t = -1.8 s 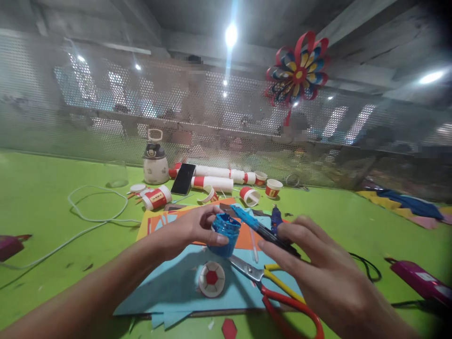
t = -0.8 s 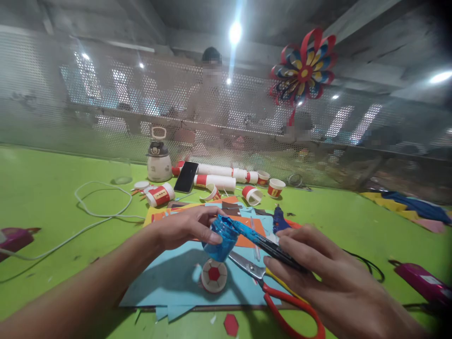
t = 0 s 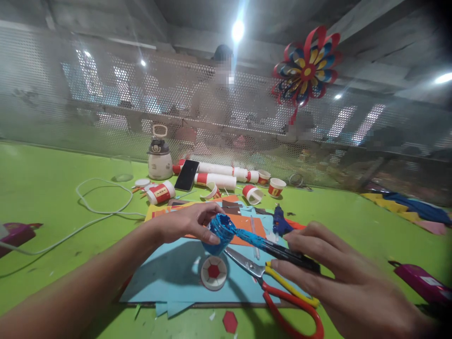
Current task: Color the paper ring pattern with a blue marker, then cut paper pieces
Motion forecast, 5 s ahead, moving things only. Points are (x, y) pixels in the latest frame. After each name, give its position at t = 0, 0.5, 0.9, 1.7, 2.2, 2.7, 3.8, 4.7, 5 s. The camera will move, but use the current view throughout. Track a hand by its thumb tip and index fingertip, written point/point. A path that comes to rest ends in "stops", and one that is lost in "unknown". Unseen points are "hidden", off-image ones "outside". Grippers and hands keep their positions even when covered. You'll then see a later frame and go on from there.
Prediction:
small blue paint jar: (219, 233) (218, 234) (223, 228) (222, 203) (249, 189) (277, 190) (265, 196) stops
black marker with blue-coated tip: (274, 250) (274, 252) (275, 222) (303, 202) (349, 183) (362, 188) (266, 226) (248, 240) (249, 248)
left hand: (220, 245)/(226, 224) (218, 240)/(225, 225) (224, 243)/(228, 218) (228, 216)/(223, 195) (255, 186)/(252, 182) (278, 192)/(275, 186) (206, 297)/(219, 243) (210, 297)/(217, 238) (211, 299)/(217, 239)
right hand: (295, 267)/(270, 267) (293, 270)/(269, 275) (299, 239)/(283, 231) (316, 203)/(310, 198) (364, 186)/(364, 181) (385, 181)/(380, 184) (276, 207)/(270, 215) (246, 237)/(244, 240) (242, 246)/(243, 252)

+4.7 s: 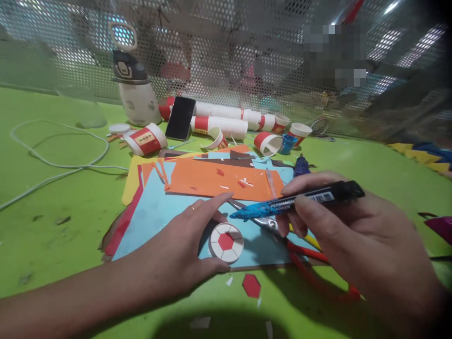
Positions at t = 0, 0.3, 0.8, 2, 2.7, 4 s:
black marker with blue-coated tip: (297, 202) (296, 214) (270, 224) (258, 225) (255, 227) (258, 224)
left hand: (222, 259)/(229, 196) (225, 262)/(230, 197) (228, 261)/(229, 197) (231, 260)/(230, 197) (230, 263)/(235, 204) (228, 257)/(235, 207)
right hand: (294, 199)/(286, 202) (282, 211)/(281, 218) (257, 224)/(261, 225) (251, 227)/(251, 225) (246, 230)/(249, 228) (250, 224)/(255, 225)

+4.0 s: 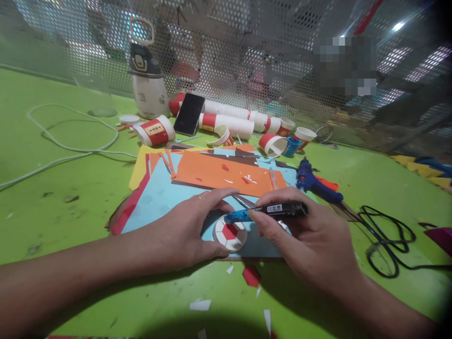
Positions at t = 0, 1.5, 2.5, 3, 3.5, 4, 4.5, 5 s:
black marker with blue-coated tip: (263, 213) (275, 210) (263, 214) (260, 222) (276, 216) (268, 213) (266, 215) (266, 219)
right hand: (255, 212)/(259, 213) (263, 207)/(272, 210) (251, 212)/(260, 215) (247, 222)/(257, 227) (262, 212)/(273, 217) (254, 211)/(267, 220) (254, 211)/(266, 221) (253, 215)/(266, 225)

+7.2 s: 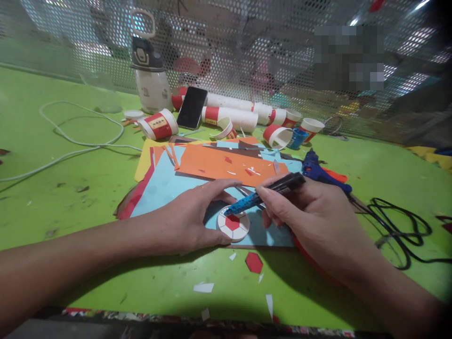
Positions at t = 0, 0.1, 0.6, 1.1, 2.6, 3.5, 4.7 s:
black marker with blue-coated tip: (264, 194) (264, 194) (266, 202) (271, 197) (277, 195) (269, 198) (273, 200)
right hand: (258, 190)/(266, 216) (257, 191)/(265, 218) (259, 201)/(264, 215) (262, 194)/(265, 212) (263, 192)/(273, 209) (258, 197)/(266, 207) (260, 193)/(279, 216)

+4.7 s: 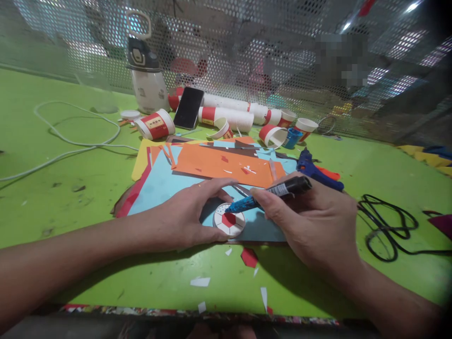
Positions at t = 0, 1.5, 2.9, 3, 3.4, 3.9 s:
black marker with blue-coated tip: (266, 196) (256, 195) (262, 194) stops
right hand: (254, 190)/(272, 211) (243, 188)/(255, 202) (251, 189)/(262, 203) (252, 189)/(262, 203) (252, 189)/(264, 206) (251, 190)/(265, 206)

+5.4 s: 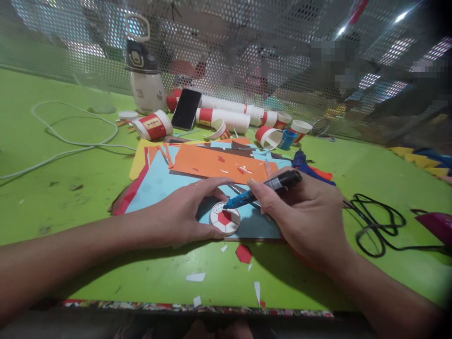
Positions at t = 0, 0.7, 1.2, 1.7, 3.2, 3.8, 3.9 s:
black marker with blue-coated tip: (261, 190) (316, 147) (334, 118) (315, 118) (332, 106) (341, 125) (334, 134)
left hand: (226, 233)/(232, 185) (222, 236)/(225, 181) (214, 227)/(223, 184) (212, 224)/(222, 182) (210, 227)/(226, 181) (216, 228)/(226, 183) (219, 230)/(228, 183)
right hand: (252, 182)/(267, 205) (322, 136)/(321, 135) (353, 99)/(339, 107) (318, 102)/(322, 102) (342, 87)/(342, 89) (356, 105)/(357, 119) (347, 111)/(354, 127)

